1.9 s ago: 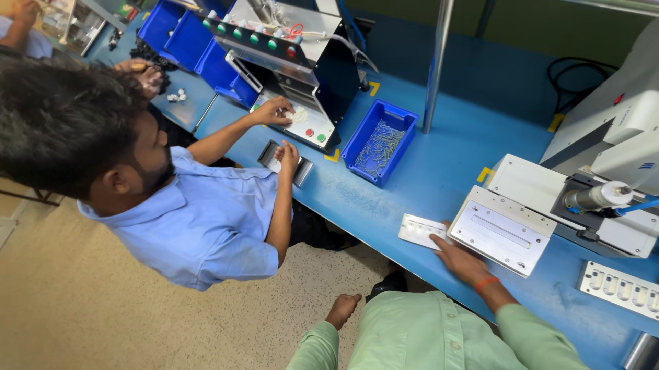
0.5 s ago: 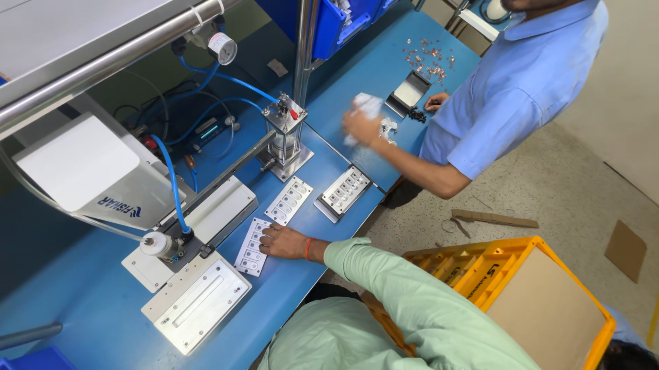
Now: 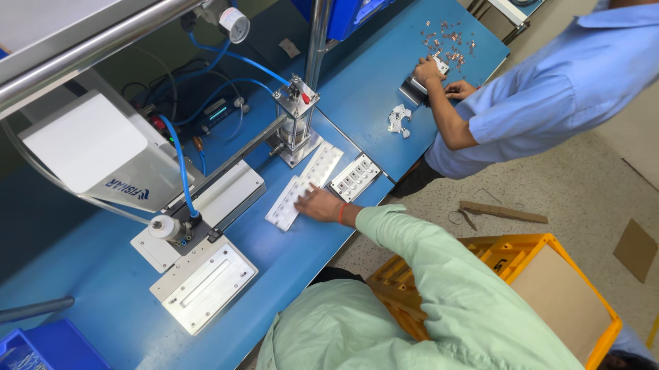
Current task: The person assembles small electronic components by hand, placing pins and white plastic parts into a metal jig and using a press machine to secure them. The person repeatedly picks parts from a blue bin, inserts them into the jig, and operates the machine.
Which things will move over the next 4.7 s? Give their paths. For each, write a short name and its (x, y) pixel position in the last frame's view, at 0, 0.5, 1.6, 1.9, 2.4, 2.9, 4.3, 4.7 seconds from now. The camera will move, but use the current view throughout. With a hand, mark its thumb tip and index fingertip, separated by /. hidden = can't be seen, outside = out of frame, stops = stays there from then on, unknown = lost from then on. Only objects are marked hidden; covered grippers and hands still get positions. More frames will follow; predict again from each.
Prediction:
metal jig loaded with parts: (355, 177) (346, 184) (207, 289) (207, 282) stops
right hand: (307, 209)/(295, 202) (354, 200)/(332, 176) (215, 310)/(177, 289) (227, 272)/(214, 238) (185, 154)/(172, 143) (270, 270)/(254, 250) (292, 270)/(282, 246) (296, 263)/(287, 238)

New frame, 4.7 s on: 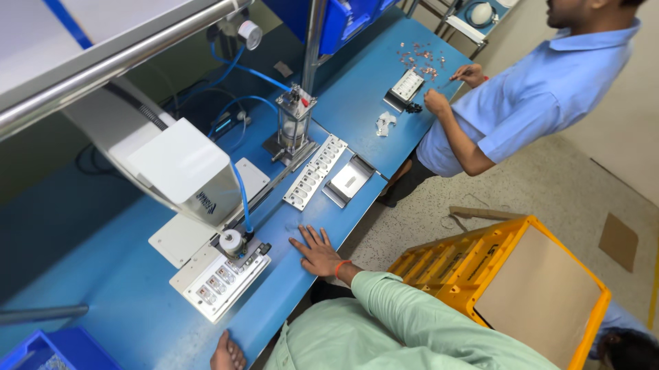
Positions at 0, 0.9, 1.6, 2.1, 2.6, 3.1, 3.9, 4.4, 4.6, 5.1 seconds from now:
bunch of small metal springs: hidden hidden hidden (249, 331) (254, 317) (251, 319) (243, 329) (237, 314) (244, 309) (231, 317)
left hand: (226, 325)/(228, 349) (246, 297)/(246, 324) (226, 349)/(233, 347) (241, 330)/(244, 320) (256, 317)/(256, 306) (252, 316)/(256, 303) (246, 323)/(249, 317) (243, 314)/(241, 305) (243, 310)/(239, 304) (233, 320)/(230, 309)
right hand: (303, 261)/(292, 239) (301, 254)/(294, 231) (304, 282)/(289, 259) (290, 287)/(281, 279) (259, 314)/(248, 310) (245, 283)/(241, 278) (237, 295)/(230, 293) (244, 309)/(241, 307) (247, 295)/(247, 303) (224, 265)/(220, 261)

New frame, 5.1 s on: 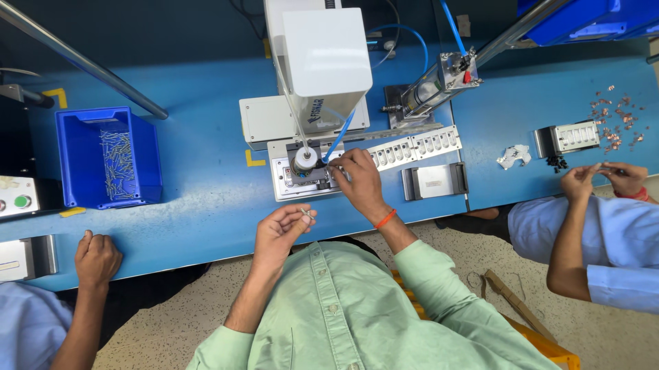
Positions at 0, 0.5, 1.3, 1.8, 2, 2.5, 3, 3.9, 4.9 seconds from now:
bunch of small metal springs: (306, 214) (305, 213) (326, 215) (328, 217) (324, 216) (316, 216) (275, 234) (274, 223) (262, 212)
left hand: (307, 218)/(309, 207) (308, 218)/(306, 207) (327, 219)/(323, 208) (326, 226)/(328, 212) (323, 223)/(323, 210) (308, 215)/(313, 210) (276, 236)/(281, 227) (275, 223)/(271, 209) (266, 218)/(260, 201)
right hand: (333, 170)/(332, 164) (331, 183)/(331, 176) (326, 219)/(327, 211) (331, 219)/(327, 214) (330, 220)/(327, 211) (330, 221)/(330, 215) (293, 184)/(293, 179) (277, 227)/(273, 220) (269, 218)/(262, 208)

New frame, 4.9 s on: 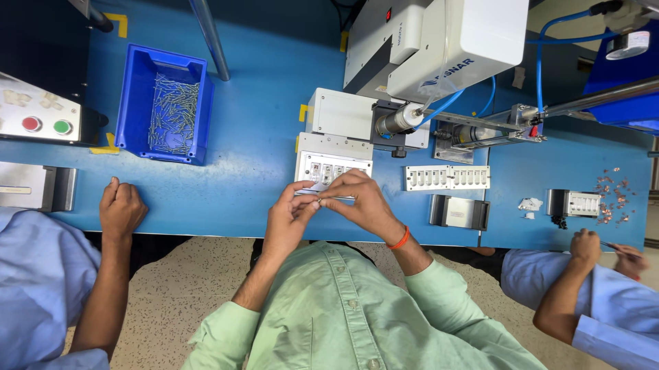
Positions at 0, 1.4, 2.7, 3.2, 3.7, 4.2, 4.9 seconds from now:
metal jig loaded with parts: (335, 173) (268, 171) outside stops
left hand: (315, 203)/(312, 185) (270, 228)/(237, 194) (232, 193)/(230, 181) (216, 128)/(203, 118) (183, 115)/(188, 117) (182, 117)/(189, 110) (196, 125)/(195, 111)
right hand: (325, 204)/(322, 193) (292, 192)/(289, 146) (344, 236)/(355, 203) (345, 240)/(358, 197) stops

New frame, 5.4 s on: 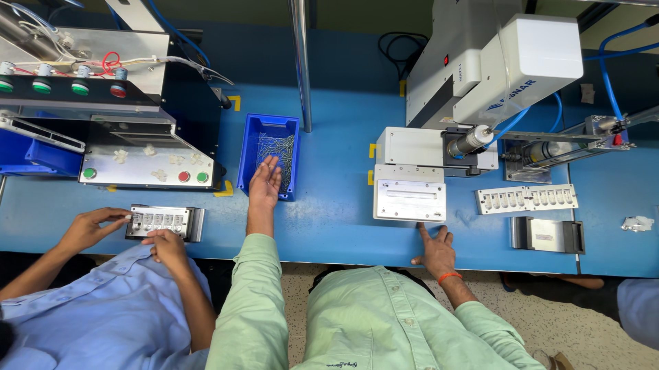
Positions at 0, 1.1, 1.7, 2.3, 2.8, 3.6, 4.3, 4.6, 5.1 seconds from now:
metal jig loaded with parts: outside outside outside outside outside outside outside outside (547, 238)
bunch of small metal springs: (269, 175) hidden hidden (274, 168) (356, 209) (421, 231) (445, 244) (434, 244) (400, 243)
left hand: (265, 163)/(271, 158) (273, 161)/(266, 158) (278, 169)/(271, 168) (274, 166)/(276, 163) (351, 205)/(357, 202) (428, 232)/(430, 228) (445, 246)/(449, 243) (434, 244)/(439, 245) (403, 243)/(405, 244)
right hand: (412, 266)/(421, 221) (412, 267)/(420, 223) (413, 267)/(421, 222) (413, 266)/(420, 222) (411, 262)/(421, 220) (448, 244)/(442, 231) (461, 246)/(455, 237) (492, 234)/(503, 207) (538, 255)/(537, 225)

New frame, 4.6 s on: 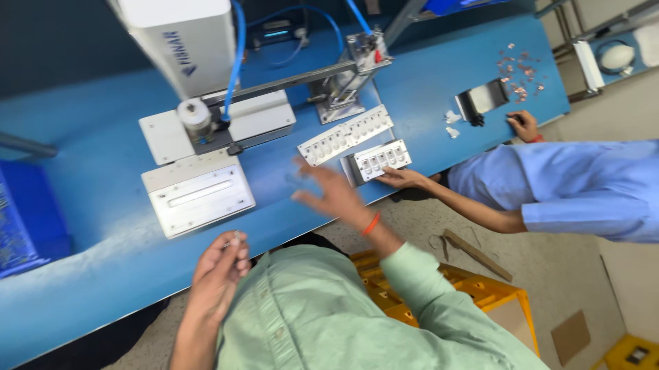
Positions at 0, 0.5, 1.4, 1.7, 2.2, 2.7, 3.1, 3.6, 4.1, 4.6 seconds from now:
empty metal jig plate: (322, 147) (322, 147) (322, 147) (322, 147) (322, 147) (329, 140) (373, 120) (359, 131) stops
metal jig loaded with parts: (382, 160) (380, 163) (202, 200) (210, 192) stops
bunch of small metal springs: (235, 242) (211, 252) (178, 279) (185, 274) (201, 269) (211, 260) (215, 251) (233, 244) (224, 241) (230, 240)
left hand: (234, 243)/(244, 238) (212, 252)/(220, 249) (179, 276)/(187, 275) (184, 274)/(191, 267) (195, 270)/(203, 266) (208, 260)/(216, 257) (215, 250)/(222, 244) (239, 239)/(245, 236) (215, 231)/(223, 228) (214, 233)/(227, 217)
right hand: (299, 198)/(300, 165) (378, 183)/(368, 155) (210, 223)/(181, 182) (245, 154)/(247, 136) (236, 54)/(225, 23) (308, 159)/(311, 148) (325, 142)/(330, 133) (244, 240)/(238, 233) (252, 220)/(247, 220) (240, 217)/(233, 229)

